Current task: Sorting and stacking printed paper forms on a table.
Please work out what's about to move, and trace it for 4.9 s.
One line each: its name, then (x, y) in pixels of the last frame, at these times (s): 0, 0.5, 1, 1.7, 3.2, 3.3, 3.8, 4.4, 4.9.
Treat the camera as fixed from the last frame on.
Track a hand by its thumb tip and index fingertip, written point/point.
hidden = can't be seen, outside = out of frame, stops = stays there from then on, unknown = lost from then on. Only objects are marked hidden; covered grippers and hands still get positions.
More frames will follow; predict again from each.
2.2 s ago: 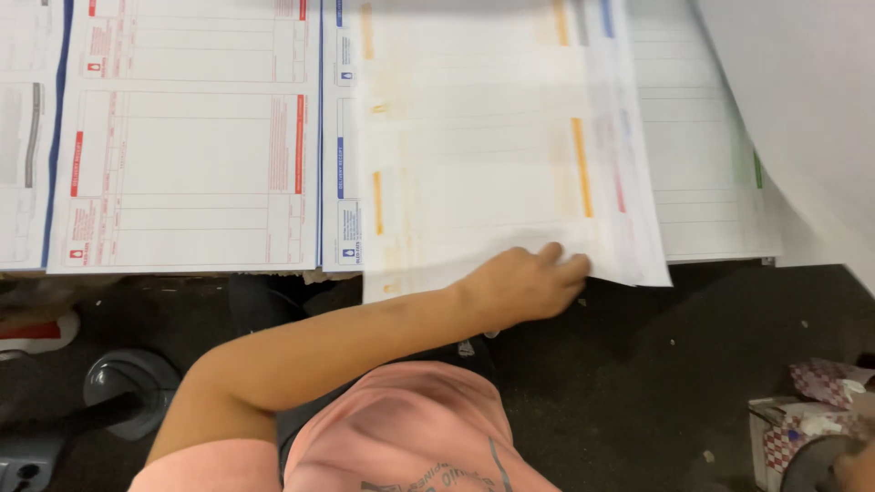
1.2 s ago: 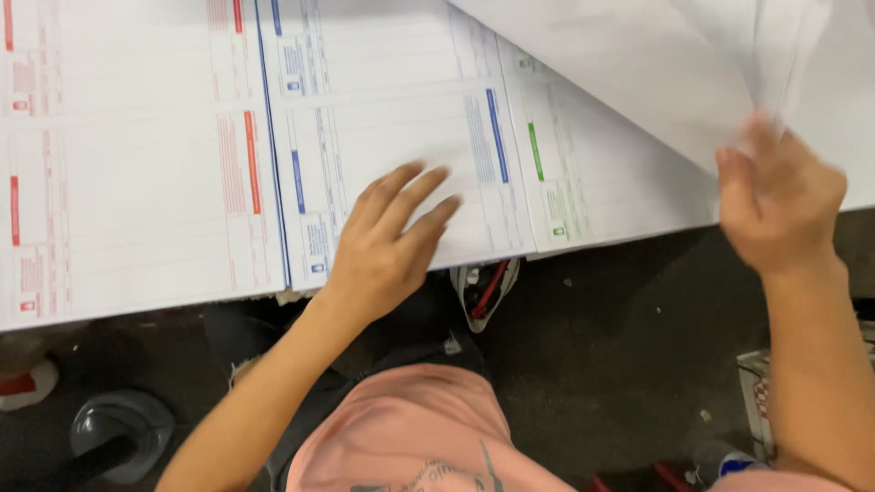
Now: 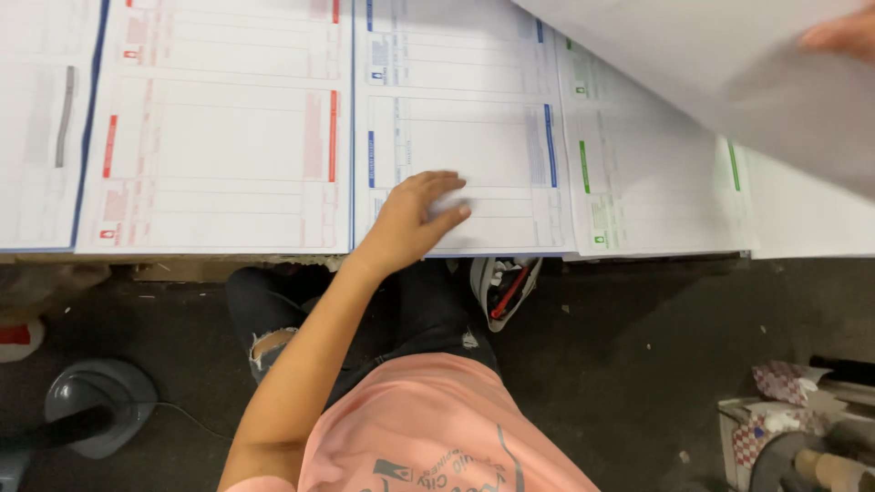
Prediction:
stack of collated printed forms: (594, 139) (529, 151) (435, 159) (419, 62) (409, 60) (396, 110) (384, 142) (391, 152) (359, 79)
left hand: (464, 207)/(458, 178) (296, 104)/(259, 48) (312, 155)/(303, 112) (121, 30)/(134, 52) (168, 40)/outside (165, 48)/(127, 17) (202, 118)/(198, 66) (279, 153)/(265, 110) (75, 56)/(71, 54)

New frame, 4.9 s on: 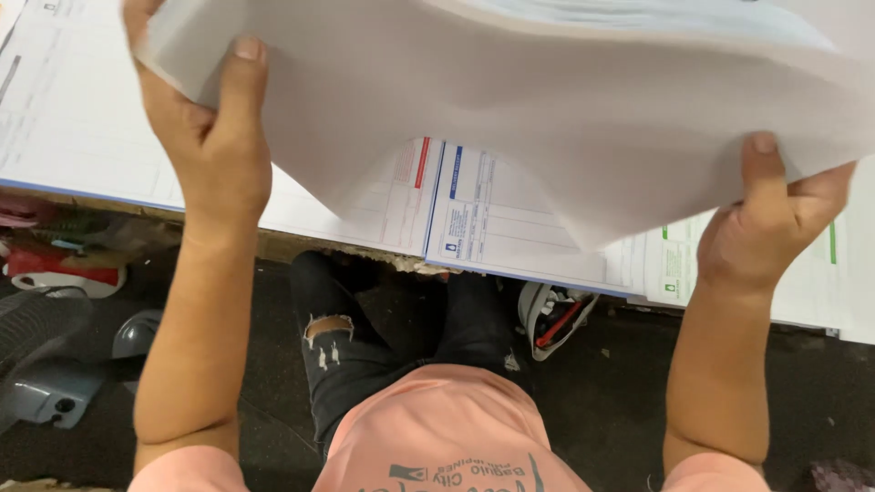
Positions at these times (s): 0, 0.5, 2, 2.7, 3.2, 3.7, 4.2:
stack of collated printed forms: (499, 96) (523, 72) outside outside hidden hidden hidden
left hand: (260, 45)/(255, 42) outside unknown
right hand: (770, 126)/(805, 81) (785, 85)/(813, 35) outside outside outside (612, 202)/(613, 193) (574, 220)/(576, 216)

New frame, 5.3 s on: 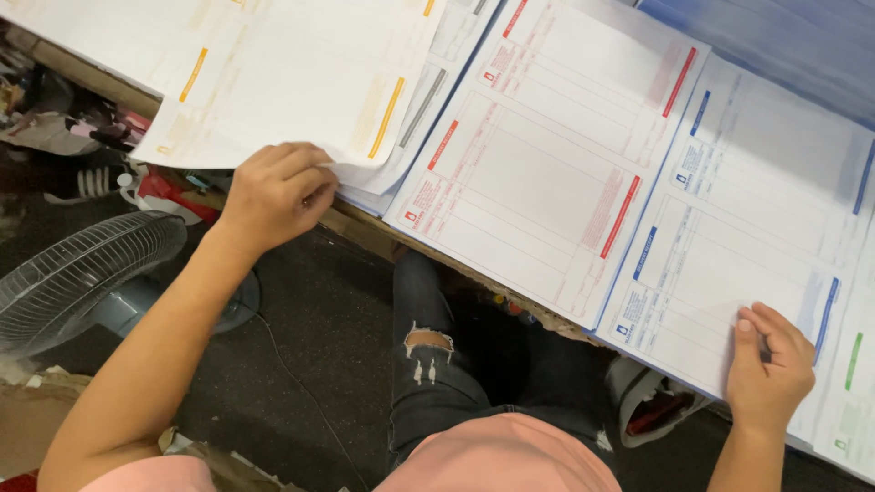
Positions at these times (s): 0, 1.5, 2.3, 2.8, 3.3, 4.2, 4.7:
bundle of orange-topped printed forms: (301, 68) (539, 157) (623, 226) (777, 244) (815, 238) (770, 242) (761, 234)
set of orange-topped printed forms: hidden hidden hidden hidden hidden (172, 63) (172, 37)
left hand: (330, 185)/(331, 174) (534, 267)/(524, 256) (654, 386)/(672, 380) (655, 338)/(672, 331) (646, 350)/(653, 338) (165, 105)/(163, 88) (137, 83)/(135, 80)
right hand: (743, 327)/(742, 320) (742, 321)/(744, 313) (732, 311)/(751, 269) (807, 361)/outside (833, 341)/(862, 301) (779, 357)/(781, 344) (783, 355)/(782, 347)

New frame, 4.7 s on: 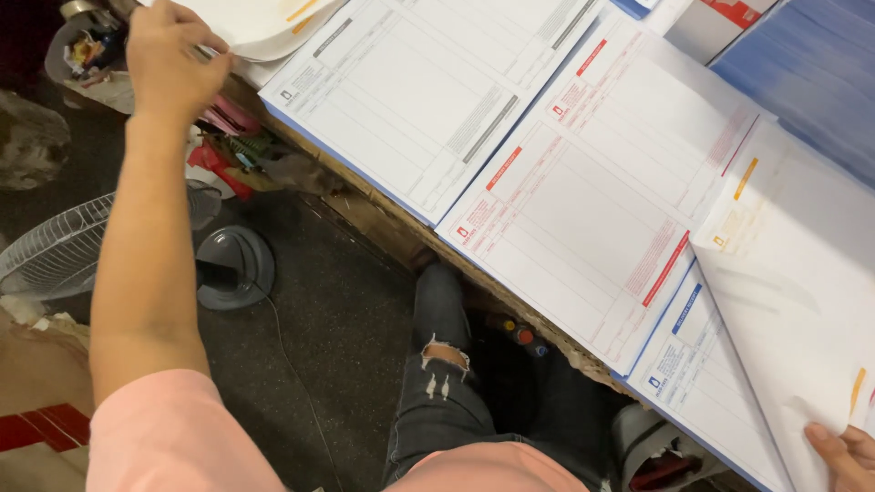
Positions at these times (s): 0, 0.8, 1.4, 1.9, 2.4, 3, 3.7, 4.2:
bundle of orange-topped printed forms: (800, 301) (817, 310) outside outside outside outside outside hidden
set of orange-topped printed forms: (260, 21) (385, 83) (447, 80) (391, 61) (529, 154) (588, 178) (742, 288) (783, 308)
left hand: (218, 59)/(217, 56) (419, 208)/(429, 190) (395, 178)/(401, 175) (355, 109)/(347, 115) (562, 238)/(587, 236) (576, 288)/(574, 282) (721, 429)/(771, 433) (709, 420)/(733, 416)
right hand: (811, 429)/(810, 420) (829, 426)/(852, 399) outside outside unknown

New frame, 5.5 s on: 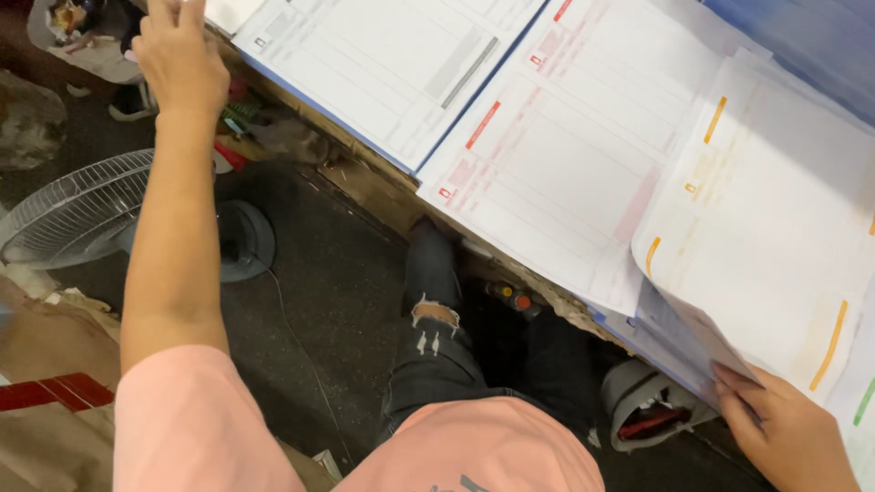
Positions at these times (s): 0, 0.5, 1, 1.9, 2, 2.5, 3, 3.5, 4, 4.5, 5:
bundle of orange-topped printed forms: (772, 232) (763, 237) (765, 231) outside (866, 234) outside outside outside outside outside outside
set of orange-topped printed forms: (226, 11) (267, 20) (316, 32) (353, 18) (366, 3) (552, 123) (587, 136) (595, 127) (663, 179) (761, 245) (749, 238)
right hand: (724, 395)/(724, 374) (722, 406)/(721, 383) (730, 390)/(733, 375) outside (826, 368)/(804, 336) outside outside outside outside outside (828, 424)/(835, 427)

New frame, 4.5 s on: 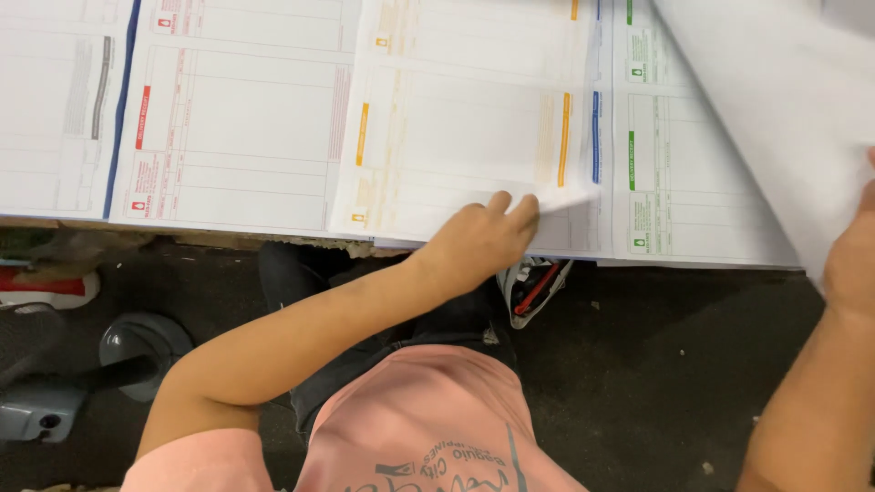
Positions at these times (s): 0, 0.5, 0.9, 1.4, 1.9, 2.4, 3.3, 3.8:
bundle of orange-topped printed forms: (779, 116) (612, 117) (497, 102) (494, 101) (525, 96) (537, 101) (536, 97) (555, 84)
set of orange-topped printed forms: (472, 109) (422, 115) (347, 106) hidden hidden hidden hidden hidden
set of orange-topped printed forms: hidden hidden hidden hidden outside outside outside (112, 112)
left hand: (497, 242)/(521, 221) (455, 246)/(494, 221) (423, 229)/(433, 209) outside outside outside (1, 162)/outside (268, 220)/(271, 203)
right hand: (824, 190)/(850, 169) (583, 239)/(587, 240) (486, 227)/(487, 220) (515, 257)/(525, 254) (577, 244)/(573, 235) (581, 224)/(586, 226) (573, 188)/(587, 196) (602, 148)/(612, 129)

